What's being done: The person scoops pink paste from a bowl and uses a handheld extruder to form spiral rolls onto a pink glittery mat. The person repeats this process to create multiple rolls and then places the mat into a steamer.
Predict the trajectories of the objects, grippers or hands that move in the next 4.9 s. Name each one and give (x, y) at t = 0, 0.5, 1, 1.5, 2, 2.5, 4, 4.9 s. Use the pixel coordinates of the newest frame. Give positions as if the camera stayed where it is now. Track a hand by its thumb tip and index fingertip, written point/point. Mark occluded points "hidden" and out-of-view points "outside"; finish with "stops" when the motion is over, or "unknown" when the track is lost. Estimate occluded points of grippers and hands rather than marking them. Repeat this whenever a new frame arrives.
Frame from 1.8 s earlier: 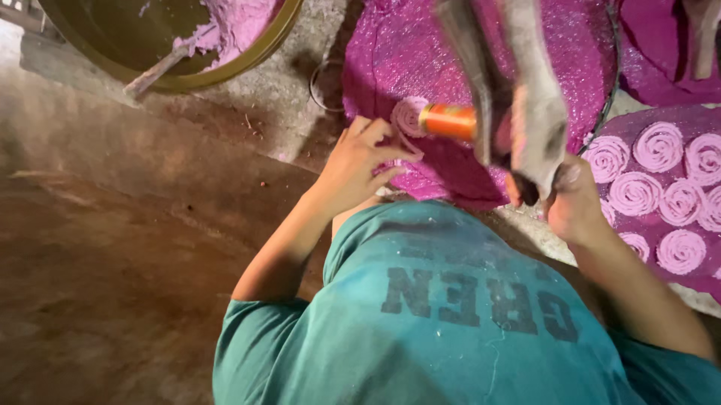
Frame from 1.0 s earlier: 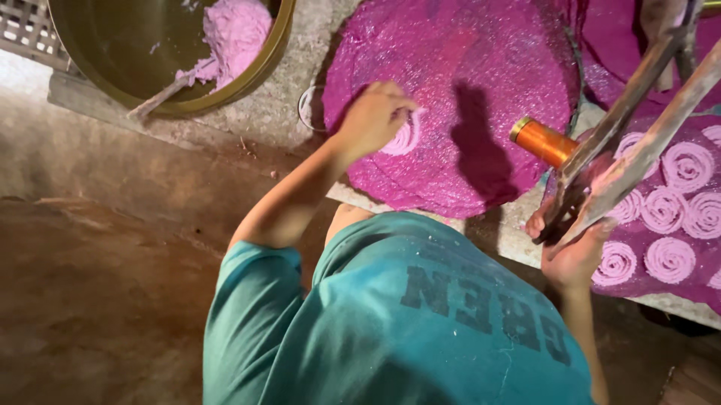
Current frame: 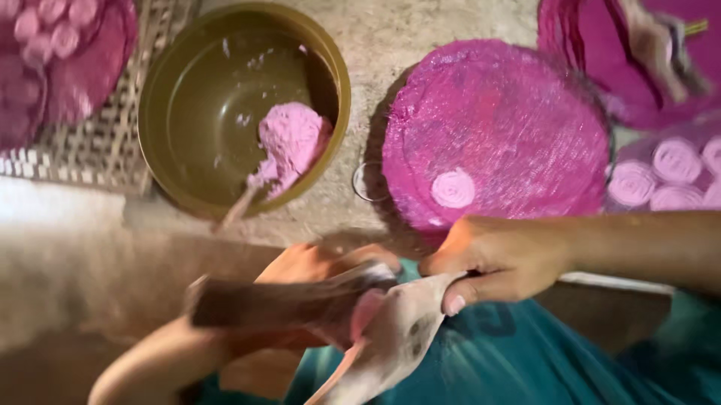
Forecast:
wooden hand extruder with orange nozzle: (360, 321) (323, 175) (208, 134) (250, 134) (196, 143) (172, 145) (182, 140) (165, 142)
flat wooden spatula: (242, 205) (242, 205) (242, 205) (242, 205) (242, 205) (242, 205) (242, 205) (205, 132)
pink paste spiral roll: (453, 188) (453, 188) (494, 193) (363, 132) (186, 134) (179, 159) hidden hidden
lump of pink paste: (293, 141) (293, 141) (293, 141) (293, 141) (293, 141) (293, 141) (309, 146) (330, 128)
left hand: (401, 253)/(411, 223) (296, 208)/(334, 205) (240, 175)/(244, 172) (270, 154)/(249, 128) (212, 143)/(188, 128) (195, 137)/(156, 127) (199, 134)/(175, 128) (185, 129)/(147, 120)
right hand: (444, 319)/(451, 301) (486, 103)/(483, 95) (490, 189)/(494, 178) (378, 144)/(372, 122) (235, 147)/(170, 124) (269, 166)/(276, 173) (292, 101)/(297, 63) (343, 130)/(349, 130)

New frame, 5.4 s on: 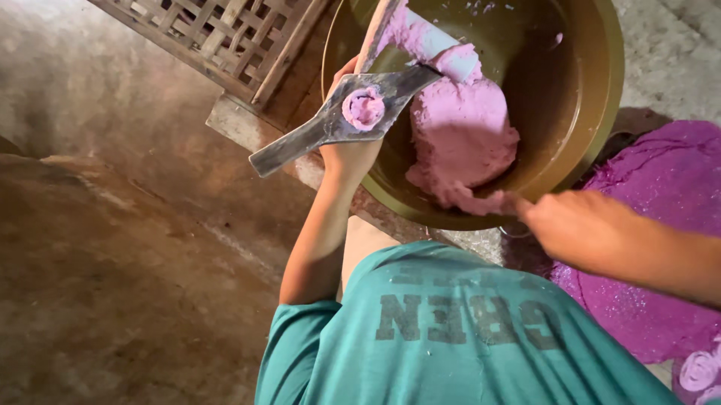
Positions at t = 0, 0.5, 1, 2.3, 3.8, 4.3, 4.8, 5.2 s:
wooden hand extruder with orange nozzle: (366, 99) (372, 88) (468, 170) (393, 91) (629, 306) (693, 362) (663, 372) (635, 311)
flat wooden spatula: (496, 204) (507, 146) (598, 238) (539, 164) (531, 185) stops
left hand: (396, 98)/(370, 63) (405, 89)/(368, 48) (473, 175)/(477, 165) (411, 111)/(401, 72) (567, 305)/(577, 270) (663, 365)/(686, 343) (678, 320)/outside (653, 268)/(671, 261)
right hand: (540, 221)/(518, 204) (574, 149)/(545, 143) (536, 231)/(542, 219) (608, 210)/(586, 165) outside outside outside (698, 399)/(657, 381)

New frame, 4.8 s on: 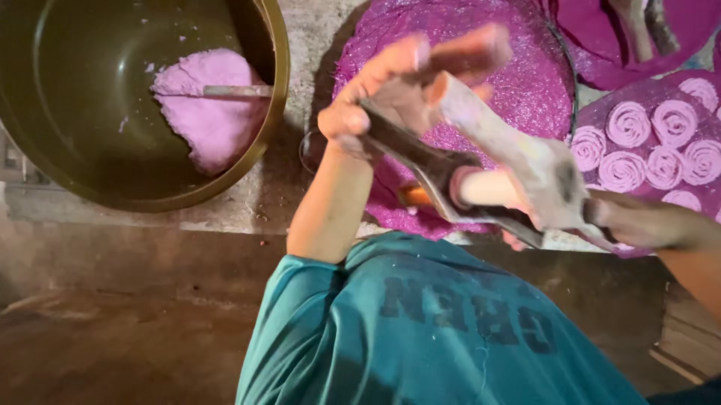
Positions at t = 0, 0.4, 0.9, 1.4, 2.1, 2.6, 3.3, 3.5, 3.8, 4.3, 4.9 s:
wooden hand extruder with orange nozzle: (490, 180) (517, 145) (540, 101) (508, 121) (498, 135) (464, 118) (461, 138) (505, 121) (455, 117) (474, 88) (465, 77)
left hand: (348, 116)/(420, 42) (410, 90)/(447, 76) (423, 153)/(437, 120) (297, 56)/(293, 30) (376, 80)/(399, 47) (317, 43)/(362, 39) (293, 62)/(345, 62) (347, 40)/(398, 36) (298, 32)/(342, 33) outside/(369, 13) (398, 105)/(396, 70)
right hand: (615, 217)/(587, 230) (592, 190)/(570, 196) (617, 160)/(535, 131) (611, 171)/(517, 154) (600, 172)/(593, 197) (530, 152)/(565, 189) (549, 177)/(539, 207) (585, 154)/(582, 191) (537, 158)/(542, 193) (542, 125)/(553, 161) (534, 117)/(497, 121)

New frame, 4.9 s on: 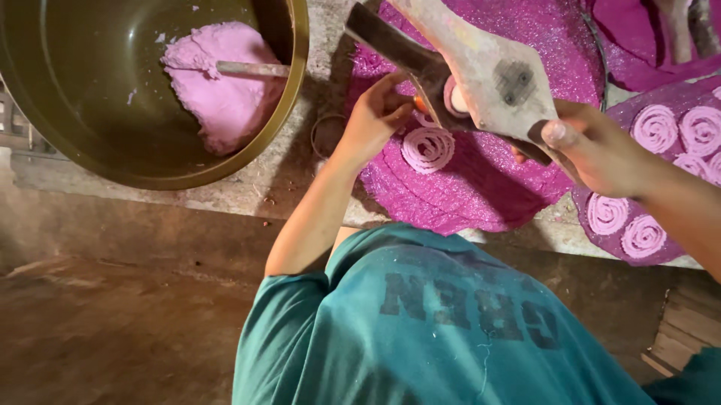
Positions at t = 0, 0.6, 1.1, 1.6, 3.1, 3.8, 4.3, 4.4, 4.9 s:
wooden hand extruder with orange nozzle: (482, 84) (545, 110) (628, 137) (630, 120) (476, 115) (443, 121) (463, 93) (440, 111) (527, 101)
left hand: (410, 109)/(409, 73) (395, 152)/(402, 133) (368, 133)/(379, 105) (374, 157)/(352, 131) (347, 23)/(378, 36) (294, 39)/(329, 49) outside/(358, 10) (301, 15)/(335, 32) (400, 1)/(428, 19)
right hand: (553, 128)/(512, 129) (623, 187)/(549, 141) (686, 232)/(584, 165) (678, 210)/(593, 150) (527, 144)/(522, 162) (507, 157)/(497, 183) (522, 126)/(516, 147) (502, 141)/(494, 165) (583, 143)/(566, 159)

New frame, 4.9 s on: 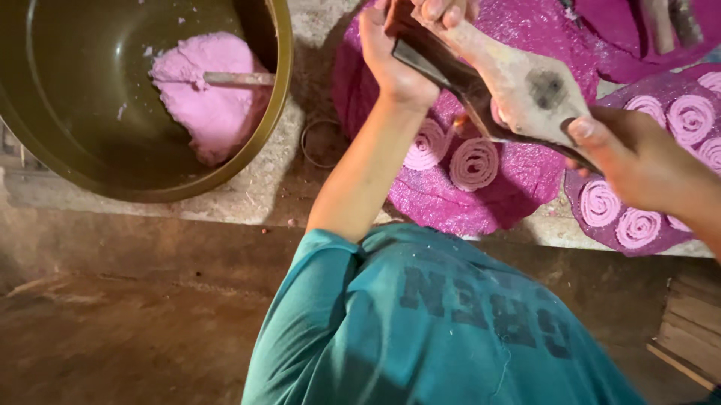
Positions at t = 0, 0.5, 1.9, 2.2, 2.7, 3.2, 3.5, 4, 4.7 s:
wooden hand extruder with orange nozzle: (518, 90) (520, 78) (525, 97) (443, 143) (423, 109) (417, 94) (440, 111) (446, 112) (446, 101)
round pink glittery mat: (467, 113) (467, 113) (461, 126) (460, 118) stops
left hand: (378, 1)/(408, 17) (439, 118)/(452, 88) (362, 138)/(318, 108) (310, 74)/(361, 53) (287, 52)/(323, 69) (260, 32)/(309, 50) (280, 57)/(326, 73) (294, 56)/(336, 74) (305, 48)/(339, 65)
right hand: (579, 127)/(564, 144) (568, 117)/(550, 127) (588, 139)/(532, 157) (506, 149)/(493, 188) (467, 123)/(465, 129) (471, 112)/(477, 117) (501, 118)/(509, 144) (507, 124)/(515, 148) (507, 107)/(513, 126)

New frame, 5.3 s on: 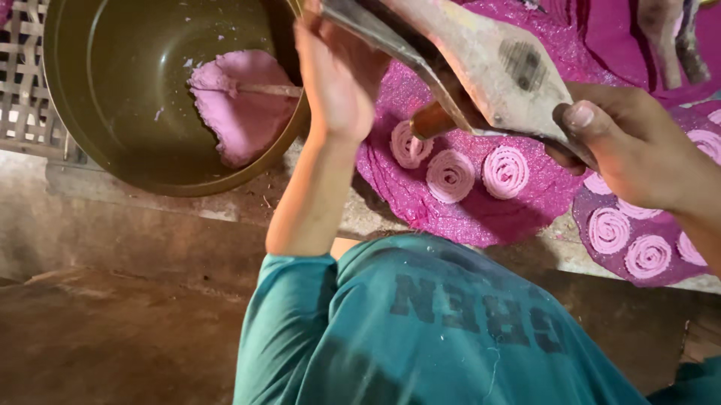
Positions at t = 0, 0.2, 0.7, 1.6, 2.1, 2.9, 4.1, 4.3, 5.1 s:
wooden hand extruder with orange nozzle: (490, 79) (489, 68) (566, 53) (670, 171) (658, 163) (206, 185) (166, 85) (159, 81) (214, 87)
flat wooden spatula: (257, 90) (257, 90) (257, 90) (257, 90) (257, 90) (257, 90) (281, 30) (270, 22) (277, 53)
pink paste spiral roll: (411, 144) (411, 144) (411, 144) (432, 150) (366, 128) hidden hidden hidden hidden
left hand: (317, 21)/(372, 8) (392, 124)/(410, 96) (407, 161)/(412, 143) (437, 126)/(443, 130) (349, 135)/(357, 117) (325, 184)/(293, 187) (196, 94)/(185, 80) (189, 75)/(152, 54) (230, 92)/(179, 39)
right hand: (572, 109)/(575, 152) (571, 105)/(555, 141) (657, 94)/(583, 110) (701, 245)/(625, 200) (671, 230)/(597, 214) (314, 172)/(294, 120) (287, 37)/(293, 30) (299, 34)/(280, 33) (301, 41)/(291, 36)

